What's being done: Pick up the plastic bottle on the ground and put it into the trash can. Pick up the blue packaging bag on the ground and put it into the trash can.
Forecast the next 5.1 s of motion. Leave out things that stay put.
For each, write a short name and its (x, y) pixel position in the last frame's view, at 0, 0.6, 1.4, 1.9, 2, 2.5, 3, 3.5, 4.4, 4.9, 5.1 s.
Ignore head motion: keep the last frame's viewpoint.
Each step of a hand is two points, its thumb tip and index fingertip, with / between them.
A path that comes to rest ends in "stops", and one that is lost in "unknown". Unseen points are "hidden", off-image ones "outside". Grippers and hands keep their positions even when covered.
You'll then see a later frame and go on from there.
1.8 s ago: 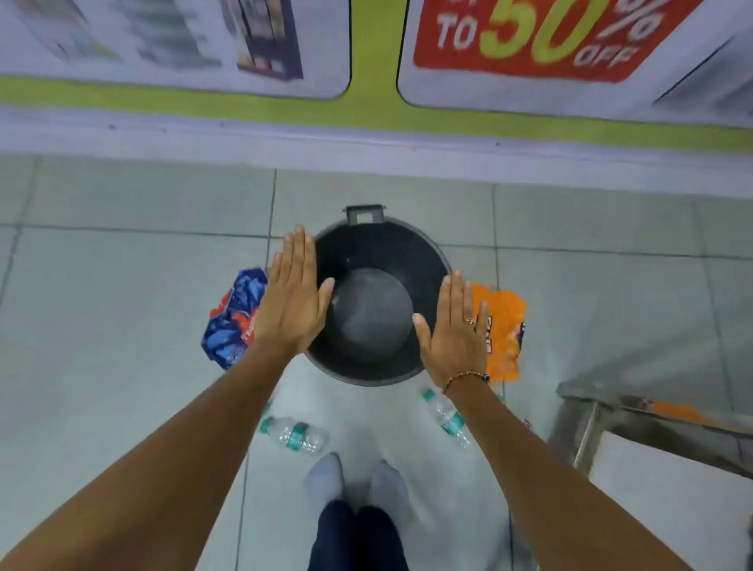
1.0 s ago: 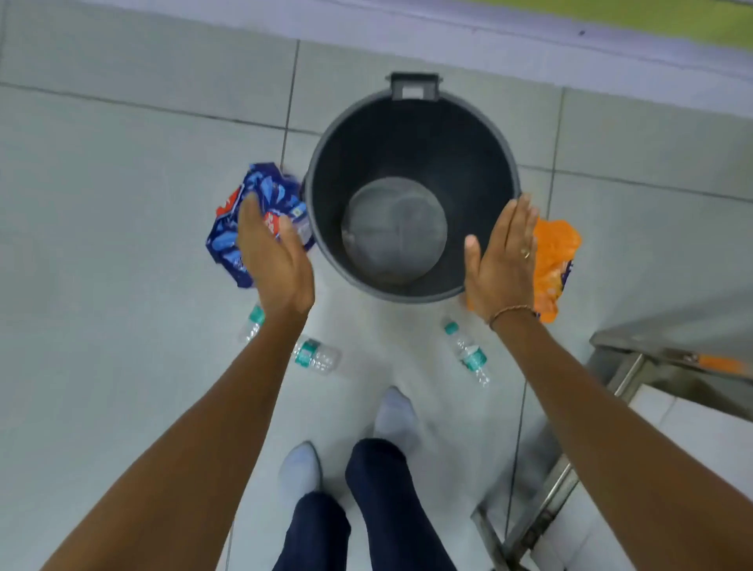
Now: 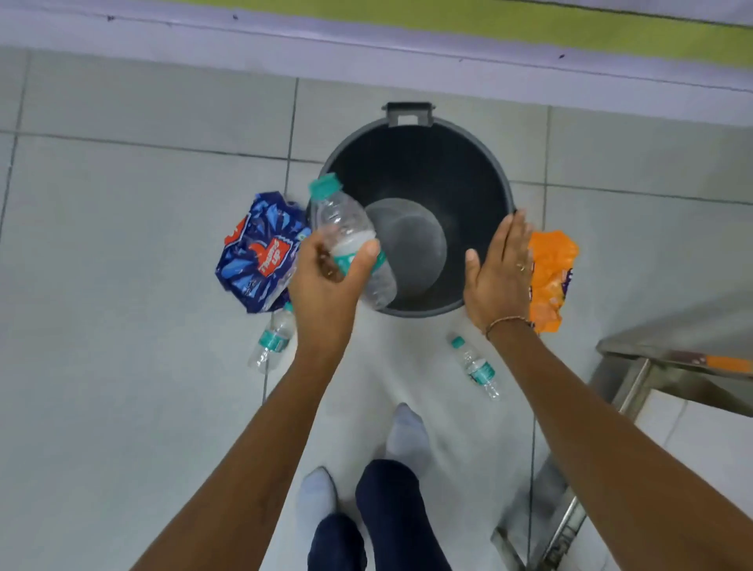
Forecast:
clear plastic bottle with teal cap: (352, 243) (417, 253) (405, 228) (405, 228) (405, 228) (405, 228) (405, 228) (405, 228) hidden hidden hidden
clear plastic bottle with teal cap: (274, 338) (274, 338) (288, 330) (300, 308) (301, 275) (385, 243) (386, 267) (386, 267) hidden hidden hidden
blue Thums Up packaging bag: (262, 253) (262, 253) (262, 253) (262, 253) (262, 253) (262, 253) (262, 253) (276, 243) (317, 234) (394, 234) (394, 234)
left hand: (369, 244)/(340, 228) (417, 257)/(396, 242) (296, 347)/(273, 335) (322, 324)/(296, 310) (323, 292)/(290, 274) (406, 234)/(385, 248) (264, 247)/(262, 246) (279, 281)/(272, 300) (278, 315)/(277, 313) (375, 215)/(343, 175) (366, 223)/(329, 181)
right hand: (473, 249)/(511, 218) (469, 249)/(506, 219) (478, 249)/(510, 217) (472, 250)/(507, 221) (471, 251)/(506, 221) (470, 252)/(507, 224) (472, 252)/(507, 224) (476, 251)/(510, 221) (474, 254)/(508, 224) (481, 249)/(509, 221) (513, 290)/(530, 280)

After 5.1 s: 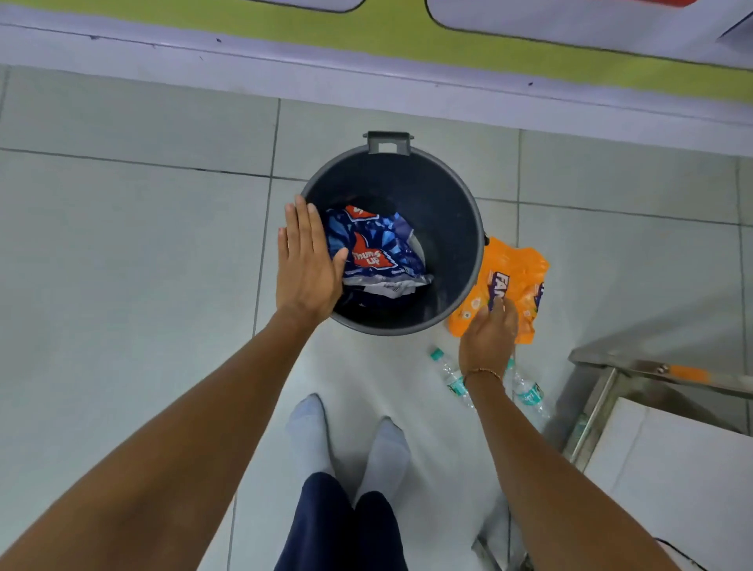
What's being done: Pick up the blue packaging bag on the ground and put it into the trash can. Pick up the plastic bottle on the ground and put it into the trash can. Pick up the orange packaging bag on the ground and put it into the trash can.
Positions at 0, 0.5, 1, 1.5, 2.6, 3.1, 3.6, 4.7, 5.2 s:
clear plastic bottle with teal cap: (452, 377) (452, 371) (448, 364) (411, 249) (390, 251) (390, 251) hidden hidden hidden
orange Fanta packaging bag: (504, 290) (504, 290) (504, 290) (504, 290) hidden hidden (433, 245) (394, 258) (394, 258)
clear plastic bottle with teal cap: (527, 390) (527, 390) (527, 390) (527, 390) (527, 390) (527, 390) (527, 390) (525, 382) (492, 332)
right hand: (484, 307)/(500, 297) (454, 386)/(467, 369) (436, 369)/(455, 367) (403, 242)/(411, 252) unknown

